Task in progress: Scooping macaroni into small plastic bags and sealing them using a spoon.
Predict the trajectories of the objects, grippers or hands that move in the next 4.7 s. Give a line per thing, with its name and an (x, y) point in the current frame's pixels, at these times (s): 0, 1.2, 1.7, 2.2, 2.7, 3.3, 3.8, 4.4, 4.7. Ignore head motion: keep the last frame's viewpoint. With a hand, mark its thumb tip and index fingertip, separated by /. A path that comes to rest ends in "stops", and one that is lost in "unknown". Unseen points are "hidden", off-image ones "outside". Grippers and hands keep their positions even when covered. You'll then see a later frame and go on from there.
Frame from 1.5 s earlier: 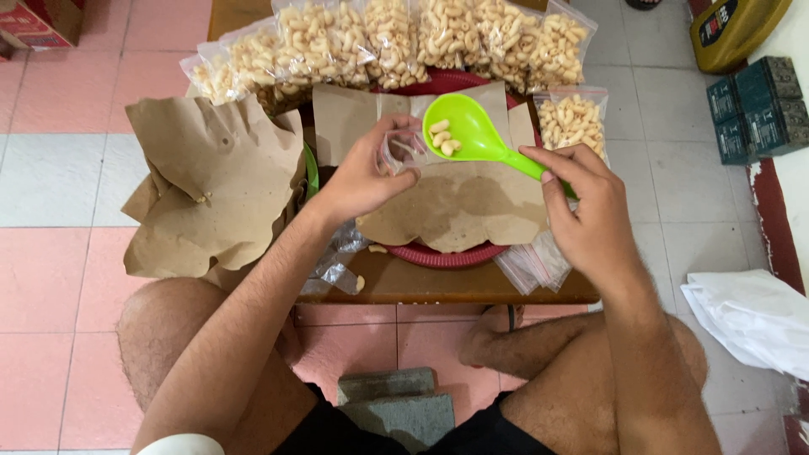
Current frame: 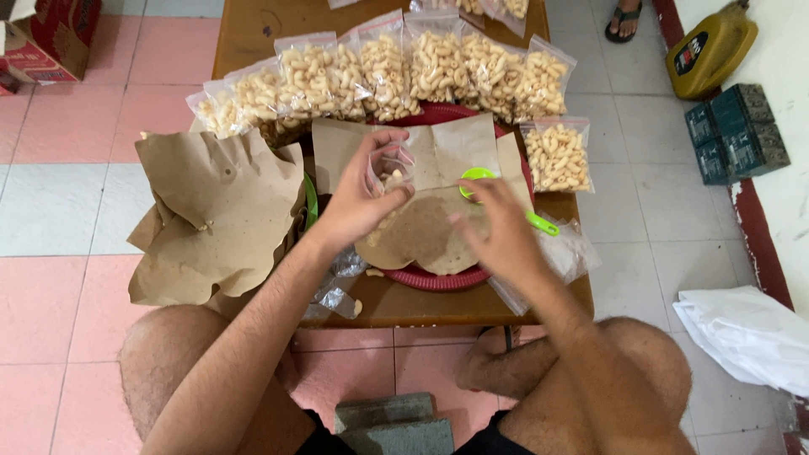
small clear zip bag partly filled with macaroni: (389, 181) (421, 197) (422, 205) (428, 204) stops
left hand: (408, 190)/(404, 134) (417, 170)/(411, 157) (423, 181)/(424, 176) (422, 185)/(426, 181) stops
right hand: (460, 224)/(457, 183) (452, 175)/(447, 170) (432, 184)/(430, 179) stops

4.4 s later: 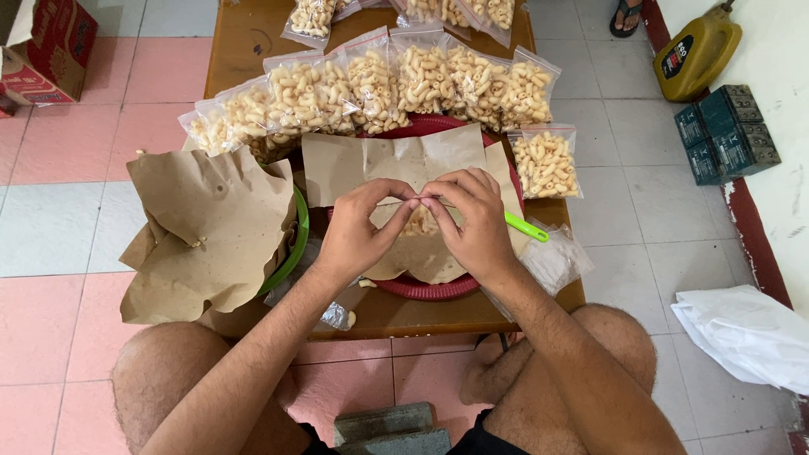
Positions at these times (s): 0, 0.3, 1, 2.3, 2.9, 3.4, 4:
small clear zip bag partly filled with macaroni: (420, 219) (416, 220) (415, 216) (413, 203) (413, 206) (427, 183) (429, 162)
left hand: (411, 202)/(415, 198) (410, 198)/(411, 196) (412, 208)/(411, 198) (394, 185)/(395, 182) (397, 185)/(397, 182) (426, 207)/(401, 150) (426, 200)/(416, 169)
right hand: (424, 197)/(422, 197) (421, 196)/(421, 195) (433, 198)/(429, 197) (444, 194)/(446, 177) (442, 195)/(447, 192) (422, 214)/(431, 180) (432, 200)/(440, 160)

